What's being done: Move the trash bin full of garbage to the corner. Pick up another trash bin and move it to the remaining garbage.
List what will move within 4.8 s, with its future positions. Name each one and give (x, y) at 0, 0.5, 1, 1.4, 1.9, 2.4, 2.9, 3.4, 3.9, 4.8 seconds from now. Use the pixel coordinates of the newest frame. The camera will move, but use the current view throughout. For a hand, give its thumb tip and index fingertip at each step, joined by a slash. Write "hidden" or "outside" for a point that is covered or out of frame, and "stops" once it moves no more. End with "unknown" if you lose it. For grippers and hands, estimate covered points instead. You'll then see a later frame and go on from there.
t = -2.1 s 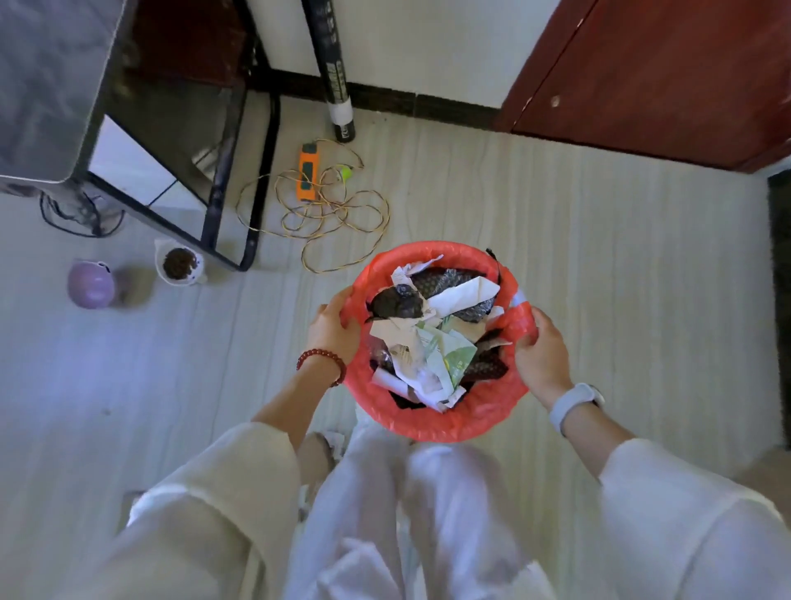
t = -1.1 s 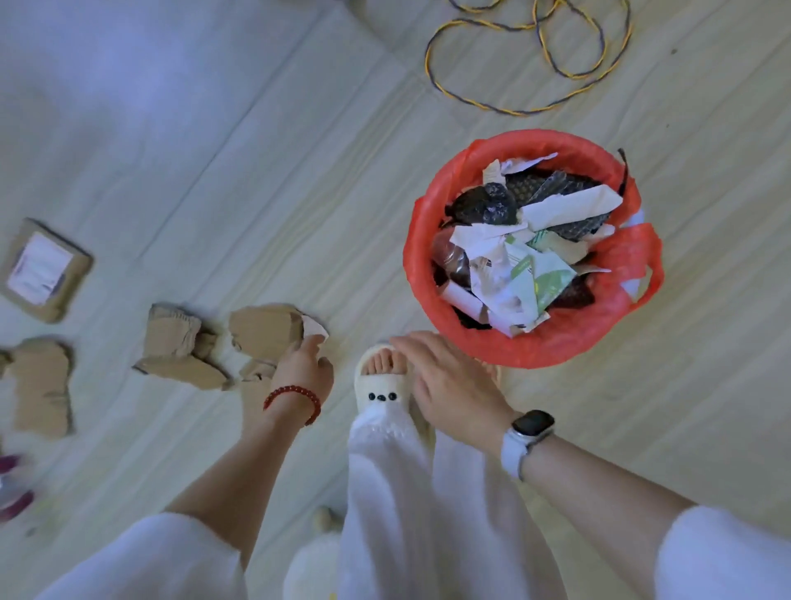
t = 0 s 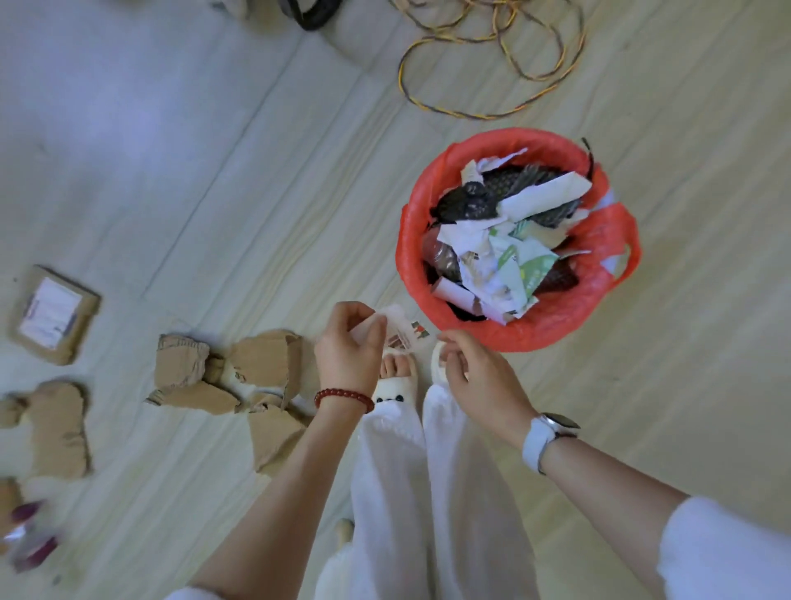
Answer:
pink mesh trash bin with red liner: (514, 240) (505, 241) (565, 284) outside outside outside outside outside outside hidden
white printed paper scrap: (395, 330) (485, 228) (599, 246) outside outside outside outside hidden hidden hidden
left hand: (378, 315)/(373, 315) (454, 202)/(430, 153) (535, 190)/(515, 148) outside outside outside outside unknown
right hand: (450, 351)/(436, 332) (624, 271)/(657, 229) (766, 280)/(790, 239) outside outside outside outside unknown

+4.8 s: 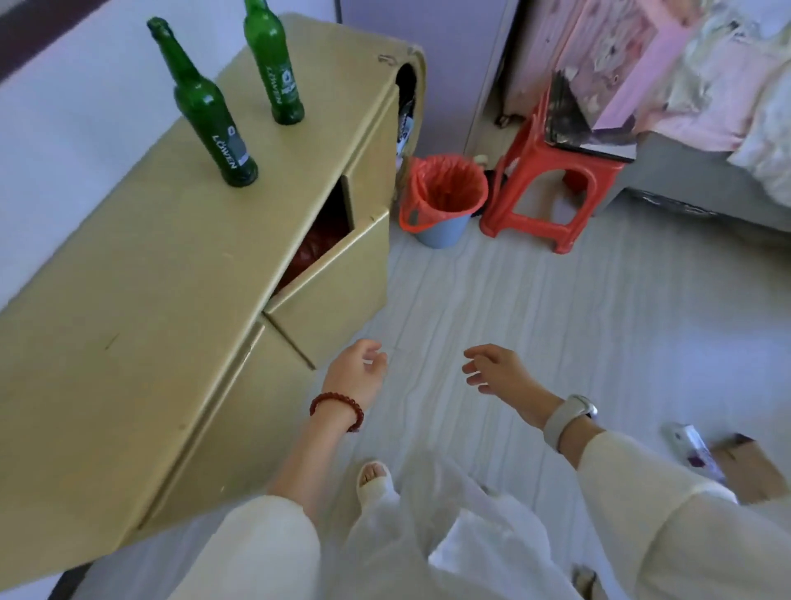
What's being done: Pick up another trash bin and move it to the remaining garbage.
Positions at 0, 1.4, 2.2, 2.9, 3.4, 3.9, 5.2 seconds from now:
blue trash bin with red liner: (441, 200) (453, 206) (467, 236) (603, 288) (706, 353) outside (741, 542)
left hand: (381, 348)/(379, 339) (443, 162)/(439, 166) (459, 138)/(456, 138) (691, 144)/(694, 149) outside outside outside
right hand: (478, 356)/(460, 354) (502, 167)/(498, 171) (537, 173)/(535, 176) (743, 246)/(740, 252) outside outside outside

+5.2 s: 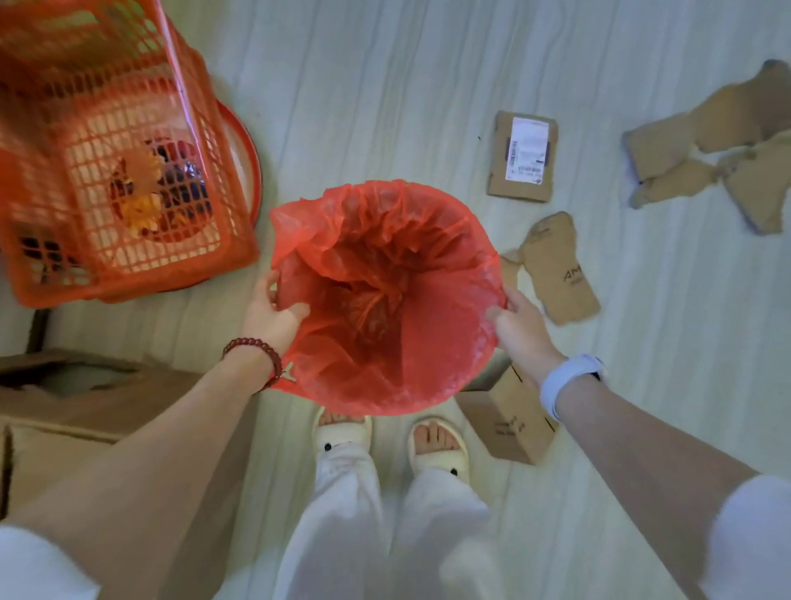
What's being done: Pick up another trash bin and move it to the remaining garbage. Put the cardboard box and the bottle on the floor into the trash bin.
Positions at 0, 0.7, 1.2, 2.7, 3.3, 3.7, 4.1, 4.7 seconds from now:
blue trash bin with red liner: (388, 297) (278, 262) (278, 262) (278, 262) (278, 262) (380, 313) (351, 307) (370, 291)
small cardboard box: (509, 411) (509, 411) (510, 408) (444, 391) (372, 312) (399, 296) stops
clear plastic bottle with purple cap: (571, 422) (571, 422) (580, 416) (608, 421) (441, 285) stops
left hand: (307, 305)/(282, 272) (506, 463)/(540, 420) (490, 422)/(524, 398) (455, 421)/(442, 411) (390, 269)/(376, 273) (362, 341)/(367, 338) (557, 284)/(550, 280) (556, 312)/(539, 278)
right hand: (486, 311)/(470, 284) (612, 490)/(626, 458) (575, 459)/(602, 441) (731, 529)/(709, 493) (490, 324)/(495, 313) (550, 416)/(522, 412) (687, 349)/(654, 342) (629, 293)/(617, 263)

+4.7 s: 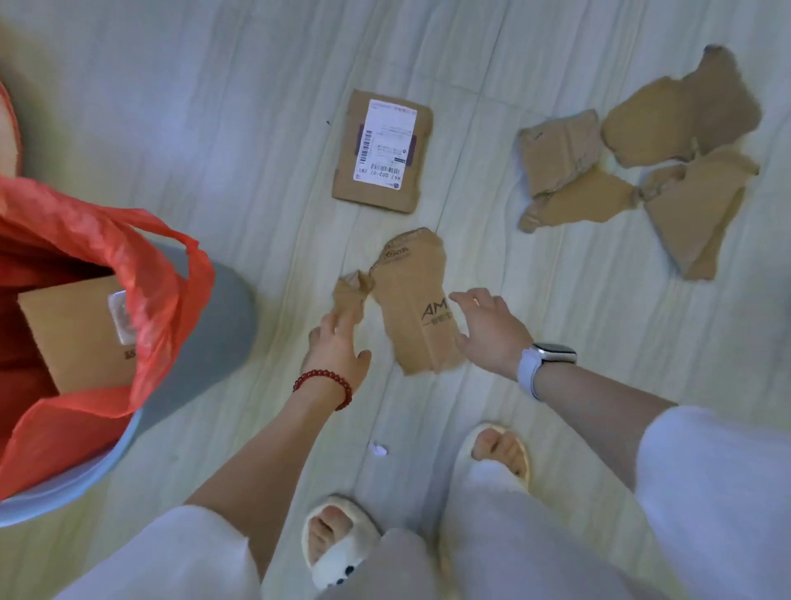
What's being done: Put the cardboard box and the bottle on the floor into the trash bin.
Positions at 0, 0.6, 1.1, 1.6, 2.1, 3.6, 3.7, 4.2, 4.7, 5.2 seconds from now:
blue trash bin with red liner: (99, 353) (99, 353) (99, 353) (99, 353) (99, 353) (107, 296) (106, 297) (115, 272) (124, 263) (165, 255)
torn cardboard printed AM: (417, 301) (396, 321) (254, 166) (30, 302) (6, 372) stops
small cardboard scrap: (351, 297) (348, 284) (74, 253) (6, 414) outside stops
left hand: (363, 348)/(351, 302) (346, 279)/(349, 273) (117, 211)/(75, 149) outside (174, 397)/(173, 365) (30, 402)/(46, 395) outside/(14, 412) (101, 464)/(121, 453) (79, 436)/(100, 422) (37, 466)/(4, 417)
right hand: (456, 327)/(453, 287) (397, 262)/(407, 253) (371, 18)/(368, 54) (69, 245)/(59, 205) (315, 373)/(299, 360) (130, 403)/(133, 376) (115, 380)/(125, 372) (239, 339)/(228, 358) (131, 411)/(123, 384) (184, 325)/(125, 332)

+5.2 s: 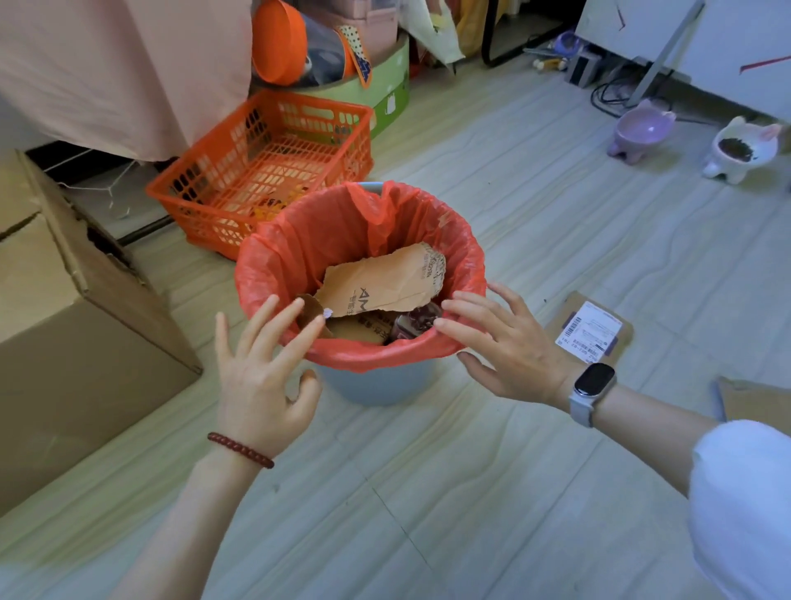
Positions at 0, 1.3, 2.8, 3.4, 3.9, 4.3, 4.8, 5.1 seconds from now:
flat cardboard with shipping label: (590, 333) (582, 330) (326, 298) (295, 298) (248, 318) stops
square crumpled cardboard piece: (754, 402) (782, 411) (412, 251) (389, 316) (381, 314) stops
tapered torn cardboard strip: (449, 258) (449, 258) (449, 258) (449, 258) (449, 258) (449, 258) (450, 259) (474, 274)
left hand: (310, 364)/(323, 318) (604, 365)/(591, 329) (307, 232)/(300, 217) (354, 318)/(351, 325) (545, 240)/(540, 224) (478, 299)/(468, 274) (477, 287)/(463, 280) (476, 303)/(486, 292)
right hand: (461, 341)/(436, 315) (726, 436)/(742, 386) (446, 220)/(438, 222) (423, 320)/(403, 333) (554, 293)/(551, 275) (555, 362)/(574, 312) (552, 370)/(573, 320) (546, 366)/(565, 318)

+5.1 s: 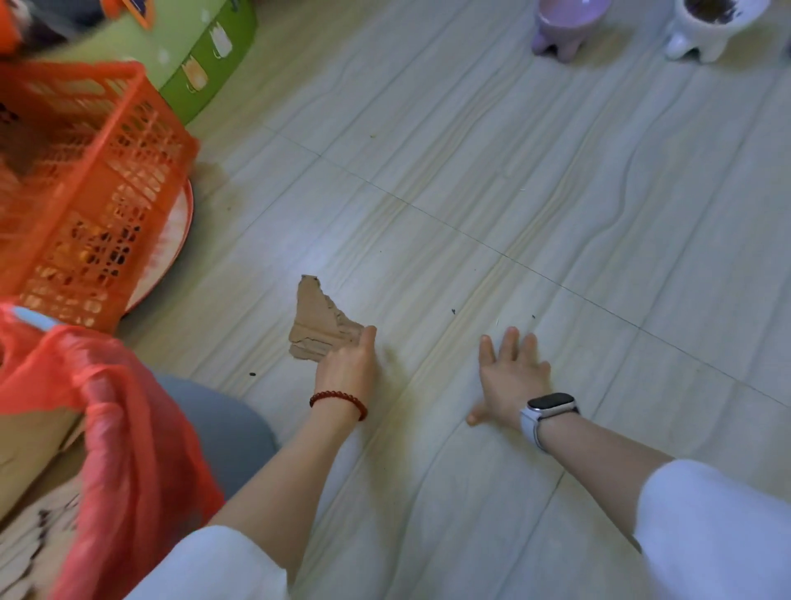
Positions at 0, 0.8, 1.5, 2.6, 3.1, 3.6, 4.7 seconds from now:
blue trash bin with red liner: (111, 452) (111, 452) (111, 452) (111, 452) (111, 452) (111, 452) (234, 394)
tapered torn cardboard strip: (321, 324) outside outside (30, 320) outside outside hidden
rounded torn cardboard piece: outside outside outside (415, 151) outside outside outside
left hand: (345, 353)/(364, 327) (748, 390)/outside (755, 388)/outside unknown
right hand: (462, 414)/(485, 333) outside outside outside unknown

